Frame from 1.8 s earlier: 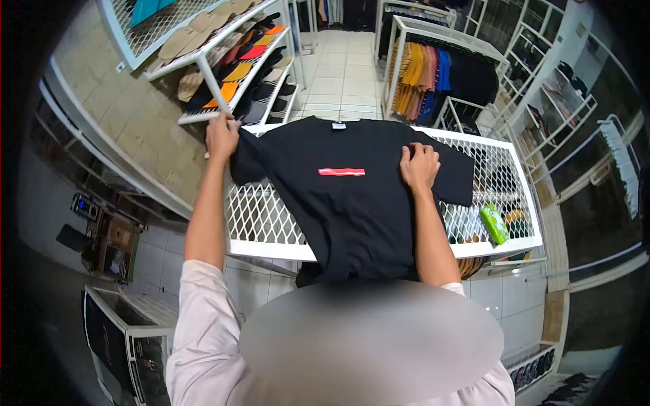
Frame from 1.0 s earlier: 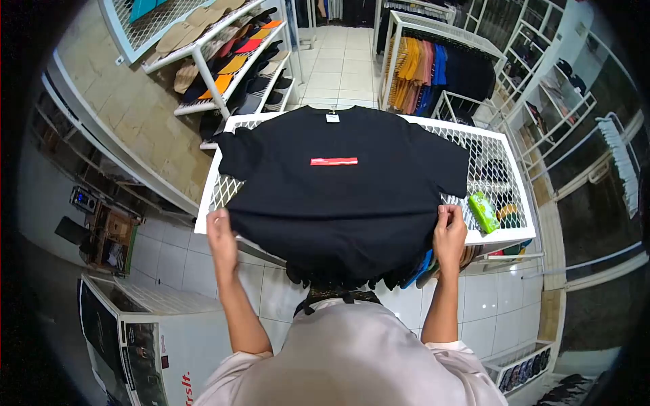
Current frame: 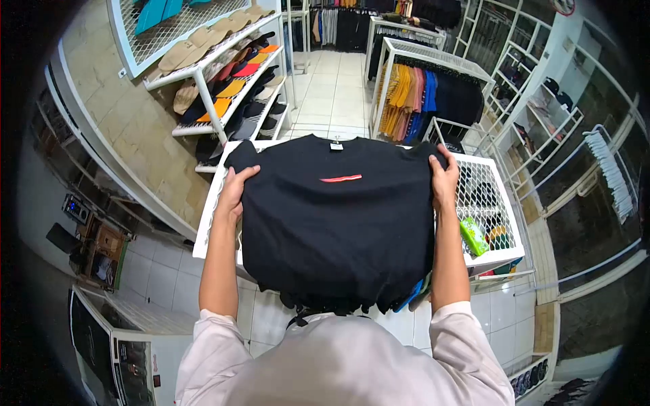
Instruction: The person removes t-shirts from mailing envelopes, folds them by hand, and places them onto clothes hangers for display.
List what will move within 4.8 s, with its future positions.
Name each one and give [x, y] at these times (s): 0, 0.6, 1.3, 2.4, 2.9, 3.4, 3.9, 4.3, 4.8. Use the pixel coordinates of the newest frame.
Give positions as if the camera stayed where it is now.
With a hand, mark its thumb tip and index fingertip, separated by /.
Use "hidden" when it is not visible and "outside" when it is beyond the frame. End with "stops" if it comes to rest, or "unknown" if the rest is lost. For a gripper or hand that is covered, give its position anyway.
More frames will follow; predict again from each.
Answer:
black t-shirt with red logo: [338, 215] [342, 197] [347, 197] [333, 231] stops
white hanger with red label: hidden hidden hidden hidden hidden outside outside outside [321, 342]
left hand: [255, 165]/[244, 163] [280, 152]/[279, 154] [277, 196]/[271, 188] [286, 388]/[287, 385] outside outside outside outside [303, 365]/[288, 354]
right hand: [430, 156]/[438, 145] [417, 161]/[427, 155] [415, 206]/[438, 184] [340, 376]/[328, 362] outside outside outside outside [347, 343]/[341, 332]

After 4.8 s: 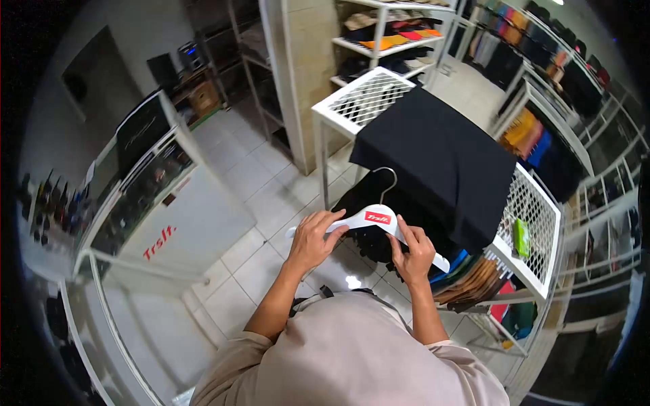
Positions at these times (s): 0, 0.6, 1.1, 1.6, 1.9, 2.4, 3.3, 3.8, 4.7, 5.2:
black t-shirt with red logo: [442, 160] [442, 160] [443, 151] [442, 145] [445, 143] [446, 145] [448, 151] [450, 160] stops
white hanger with red label: [377, 217] [423, 222] [404, 218] [384, 214] [416, 193] [468, 238] hidden hidden hidden hidden
left hand: [346, 229]/[343, 210] [375, 170]/[382, 161] [375, 169]/[381, 162] [379, 146]/[378, 143] [377, 150]/[375, 148] [372, 147]/[370, 146] [401, 149]/[406, 142] [402, 147]/[405, 139] [403, 151]/[397, 135] [409, 138]/[403, 132]
right hand: [392, 237]/[400, 217] [426, 246]/[441, 231] unknown

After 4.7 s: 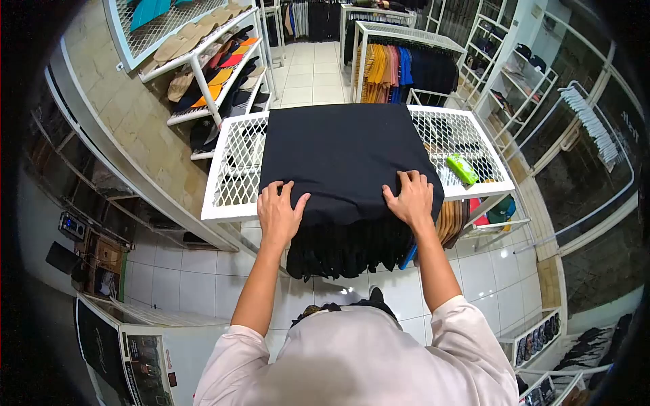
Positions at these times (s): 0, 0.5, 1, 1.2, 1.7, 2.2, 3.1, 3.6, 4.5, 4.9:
black t-shirt with red logo: [347, 157] [347, 156] [344, 156] [342, 156] [338, 172] [335, 152] [334, 155] [336, 154] [335, 163] [335, 163]
left hand: [307, 194]/[289, 183] [302, 175]/[292, 173] [300, 200]/[293, 182] [287, 213]/[289, 198] [273, 250]/[272, 245] [302, 194]/[295, 181] [297, 174]/[291, 160] [279, 212]/[281, 205] [299, 175]/[290, 168] [295, 165]/[287, 158]
right hand: [387, 184]/[401, 176] [394, 167]/[404, 165] [397, 188]/[408, 172] [413, 204]/[415, 186] [416, 245]/[418, 240] [427, 190]/[429, 183] [371, 167]/[384, 153] [397, 202]/[396, 194] [378, 167]/[383, 163] [383, 158]/[390, 155]

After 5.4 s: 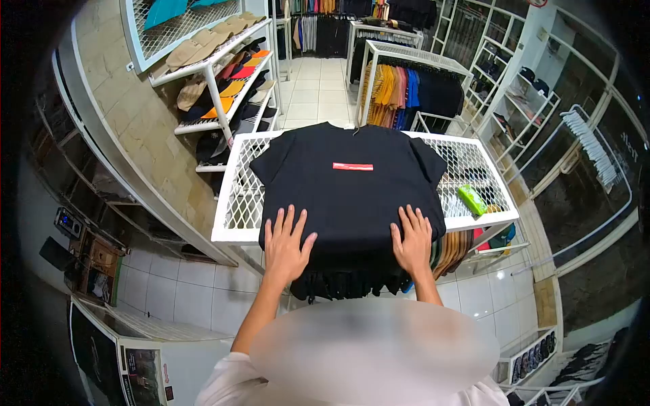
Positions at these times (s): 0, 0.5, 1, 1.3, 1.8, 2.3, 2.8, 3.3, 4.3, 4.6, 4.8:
black t-shirt with red logo: [350, 198] [347, 190] [347, 189] [348, 172] [357, 182] [334, 254] [351, 327] [399, 394] [380, 385] [378, 390] [382, 387]
white hanger with red label: hidden hidden [346, 130] [343, 104] [350, 97] [334, 145] [263, 298] [301, 401] [318, 360] [322, 369] [351, 366]
left hand: [314, 237]/[303, 212] [330, 205]/[317, 193] [350, 198]/[340, 176] [351, 198]/[341, 177] [331, 120]/[319, 92] [293, 185]/[286, 155] [271, 337]/[255, 338] outside [324, 389]/[312, 393] [326, 397]/[312, 400] [346, 394]/[332, 397]
right hand: [393, 226]/[403, 210] [368, 155]/[372, 154] [349, 127]/[353, 129] [341, 72]/[344, 76] [353, 49]/[355, 50] [330, 184]/[345, 170] [296, 315]/[295, 314] [396, 385]/[372, 375] [362, 351]/[360, 344] [374, 336]/[365, 337] [365, 337]/[355, 339]

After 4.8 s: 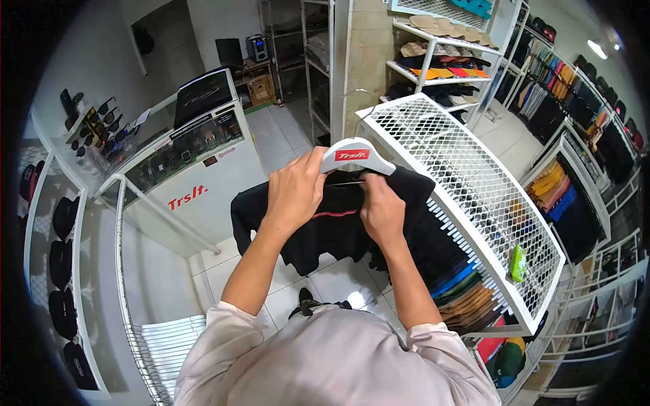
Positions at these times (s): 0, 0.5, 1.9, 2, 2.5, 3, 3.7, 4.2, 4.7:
black t-shirt with red logo: [331, 225] [379, 244] [370, 242] [360, 237] [335, 214] [327, 202] [320, 171] [320, 171] [318, 194]
white hanger with red label: [351, 155] [408, 180] [382, 181] [373, 175] [340, 162] [326, 171] [316, 185] [316, 187] [311, 173]
green clothes brush: [518, 263] [518, 263] [436, 232] [436, 229] [436, 237] [427, 238] [392, 198] [383, 197] [369, 200]
left hand: [323, 173]/[322, 154] [384, 192]/[382, 175] [398, 187]/[384, 190] [390, 180]/[378, 184] [353, 171]/[343, 169] [333, 180]/[342, 175] [310, 184]/[328, 181] [310, 185]/[327, 184] [313, 176]/[324, 170]
right hand: [368, 193]/[365, 178] [449, 231]/[463, 221] [425, 238]/[455, 227] [425, 233]/[454, 225] [425, 232]/[452, 233] [418, 235]/[441, 235] [382, 201]/[402, 187] [372, 199]/[390, 188] [357, 207]/[386, 191]

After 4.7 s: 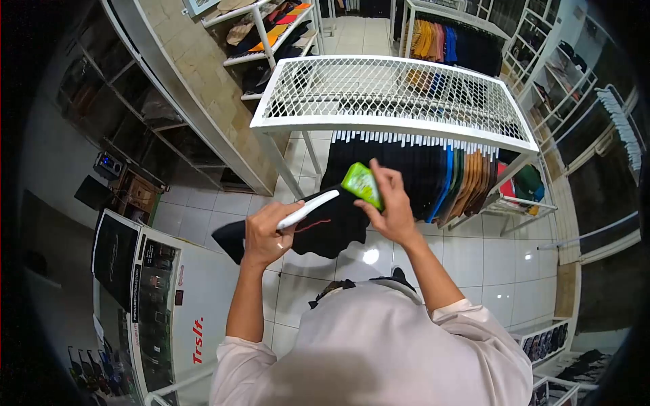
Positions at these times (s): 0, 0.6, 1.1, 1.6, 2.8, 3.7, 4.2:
black t-shirt with red logo: [320, 228] [321, 231] [304, 247] [297, 249] [343, 221] [319, 206] [379, 201]
white hanger with red label: [292, 218] [269, 205] [270, 220] [251, 200] [301, 191] [345, 219] [381, 196]
green clothes brush: [363, 186] [396, 174] [365, 176] [304, 229] [423, 167] [407, 165] [446, 166]
left hand: [295, 219]/[301, 204] [284, 202]/[278, 200] [288, 229]/[275, 223] [275, 207]/[250, 201] [307, 191]/[298, 188] [326, 219]/[340, 205] [361, 197]/[379, 182]
right hand: [361, 201]/[373, 164] [387, 179]/[406, 162] [357, 190]/[362, 162] [299, 253]/[298, 222] [412, 170]/[440, 150] [403, 177]/[409, 149] [441, 180]/[454, 149]

